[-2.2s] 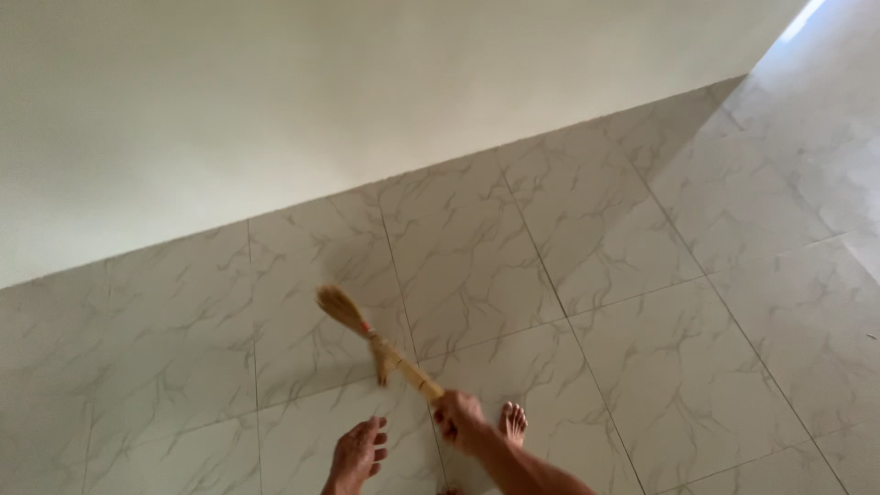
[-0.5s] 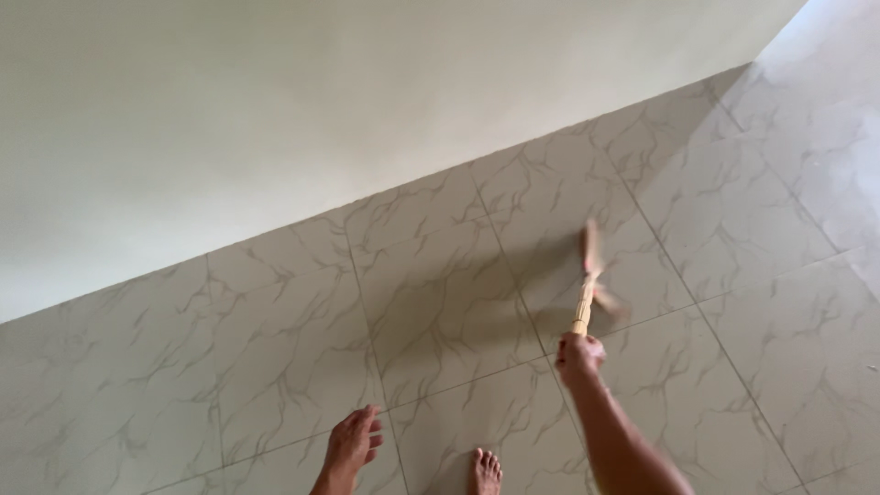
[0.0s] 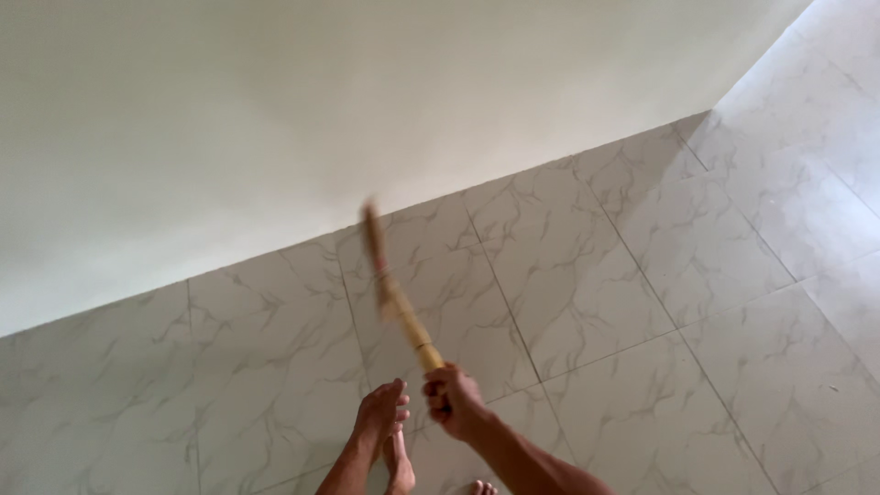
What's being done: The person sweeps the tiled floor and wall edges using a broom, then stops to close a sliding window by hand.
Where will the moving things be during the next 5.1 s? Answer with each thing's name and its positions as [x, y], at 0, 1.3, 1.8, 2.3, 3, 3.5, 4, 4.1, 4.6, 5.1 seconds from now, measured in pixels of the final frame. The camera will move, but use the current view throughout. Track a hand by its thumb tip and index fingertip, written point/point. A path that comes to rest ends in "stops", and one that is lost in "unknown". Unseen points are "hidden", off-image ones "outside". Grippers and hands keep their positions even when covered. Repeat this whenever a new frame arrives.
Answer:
grass broom with tan handle: [393, 294] [338, 385] [432, 323] [498, 320] [517, 400] [454, 377] [416, 470] [444, 434] [561, 297] [442, 331]
left hand: [398, 384]/[402, 392] [360, 401]/[370, 406] [315, 469]/[328, 473] outside outside outside [405, 446]/[414, 448] [395, 448]/[401, 449] [386, 441]/[396, 442] [441, 373]/[438, 378]
right hand: [431, 375]/[436, 370] [399, 438]/[401, 440] [483, 352]/[480, 359] [517, 420]/[513, 420] [567, 435]/[561, 441] [464, 488]/[479, 468] [473, 482]/[477, 493] [489, 452]/[492, 463] [542, 374]/[545, 366] [474, 396]/[479, 405]

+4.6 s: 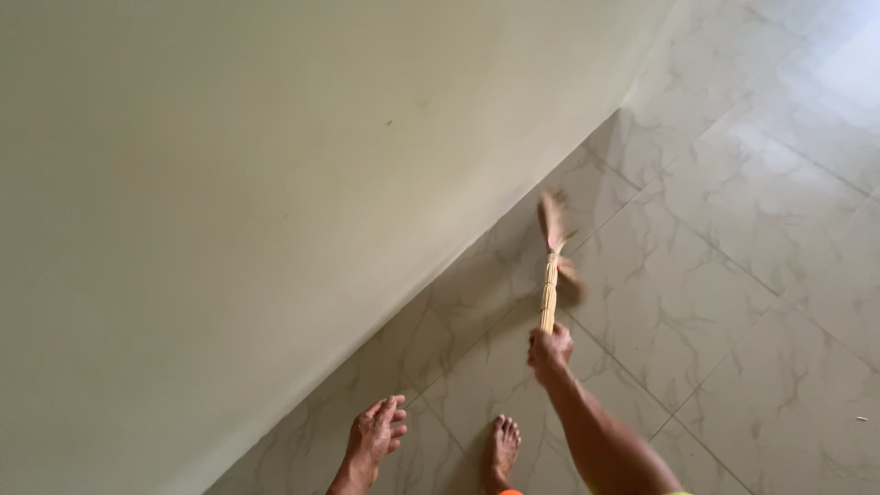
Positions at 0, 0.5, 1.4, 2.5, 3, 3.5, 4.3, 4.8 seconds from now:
grass broom with tan handle: [553, 261] [439, 296] [664, 183] [668, 326] [559, 362] [659, 323] [582, 295] [720, 300]
left hand: [389, 399]/[400, 402] [440, 337]/[437, 343] [467, 263]/[469, 275] [563, 184]/[600, 154] [565, 190]/[610, 172] [571, 206]/[617, 197] [614, 174]/[662, 168] [638, 163]/[689, 160]
right hand: [537, 335]/[539, 328] [472, 356]/[476, 363] [605, 269]/[615, 273] [583, 336]/[588, 346] [535, 331]/[527, 338] [568, 350]/[559, 353] [558, 264]/[549, 269] [585, 296]/[595, 308]

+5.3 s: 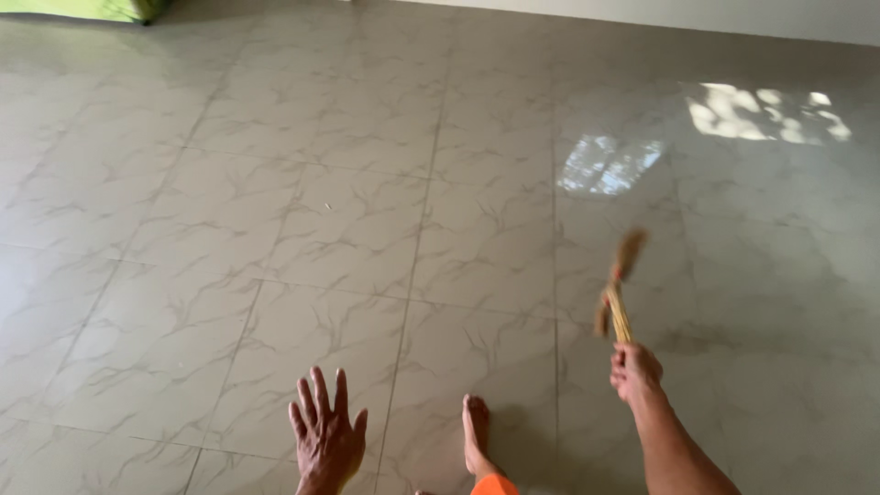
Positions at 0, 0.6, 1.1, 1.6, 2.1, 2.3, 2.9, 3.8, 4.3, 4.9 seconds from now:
grass broom with tan handle: [613, 294] [342, 326] [474, 261] [522, 336] [334, 324] [367, 287] [529, 304] [464, 229] [519, 280] [393, 240]
left hand: [366, 411]/[338, 367] [309, 456]/[275, 418] [319, 419]/[289, 377] [314, 411]/[290, 367] [315, 400]/[290, 357] [318, 397]/[297, 354] [328, 394]/[308, 348] [350, 361]/[329, 320] [381, 348]/[359, 308] [384, 336]/[364, 295]
right hand: [617, 343]/[622, 350] [402, 368]/[408, 372] [550, 361]/[550, 347] [520, 363]/[524, 364] [414, 369]/[417, 367] [456, 364]/[455, 347] [513, 342]/[522, 343] [537, 312]/[535, 295] [527, 308]/[527, 318] [489, 301]/[485, 292]

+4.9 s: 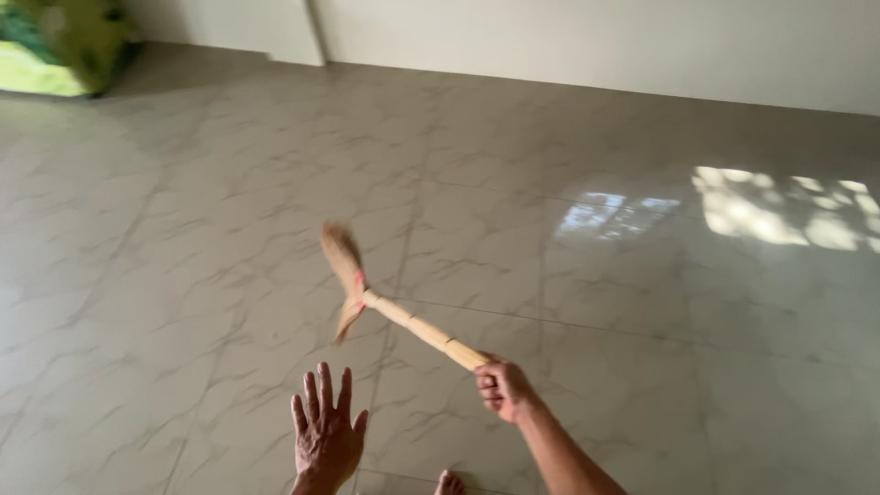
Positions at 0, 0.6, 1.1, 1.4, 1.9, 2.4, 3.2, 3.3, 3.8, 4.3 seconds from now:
grass broom with tan handle: [377, 301] [570, 308] [354, 327] [375, 274] [573, 241] [452, 284] [517, 212] [542, 210] [455, 262] [406, 231]
left hand: [366, 414]/[345, 369] [369, 396]/[353, 351] [356, 387]/[338, 342] [360, 381]/[342, 340] [395, 353]/[377, 312] [380, 350]/[359, 311] [411, 327]/[391, 288] [412, 323]/[393, 286] [403, 317]/[379, 285] [415, 303]/[391, 270]
right hand: [478, 369]/[474, 356] [579, 348]/[578, 347] [416, 372]/[412, 368] [465, 337]/[458, 327] [605, 296]/[602, 290] [461, 330]/[463, 328] [582, 271]/[578, 265] [598, 263]/[594, 258] [467, 298]/[468, 298] [506, 261]/[494, 261]

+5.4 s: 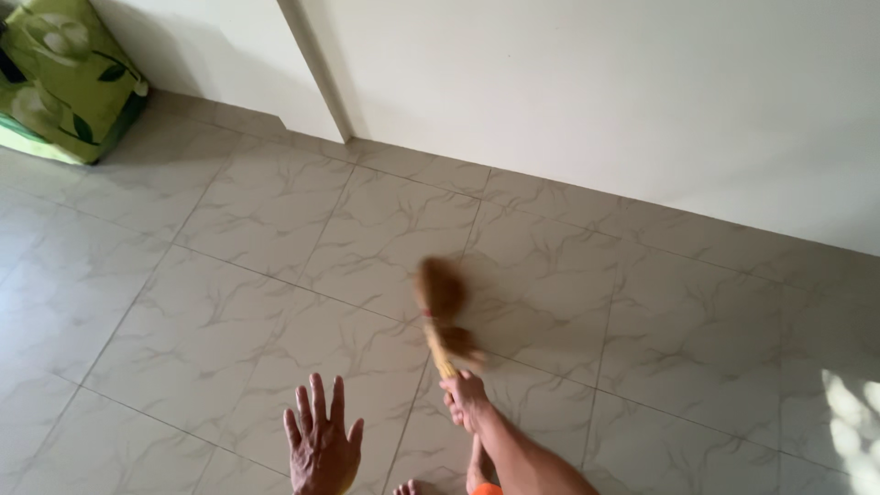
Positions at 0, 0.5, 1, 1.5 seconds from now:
grass broom with tan handle: [432, 331] [479, 279] [632, 304] [389, 318]
left hand: [362, 425]/[335, 380] [395, 381]/[380, 334] [407, 357]/[393, 310] [335, 361]/[319, 317]
right hand: [444, 382]/[446, 379] [599, 374]/[588, 359] [654, 353]/[659, 361] [414, 372]/[417, 360]

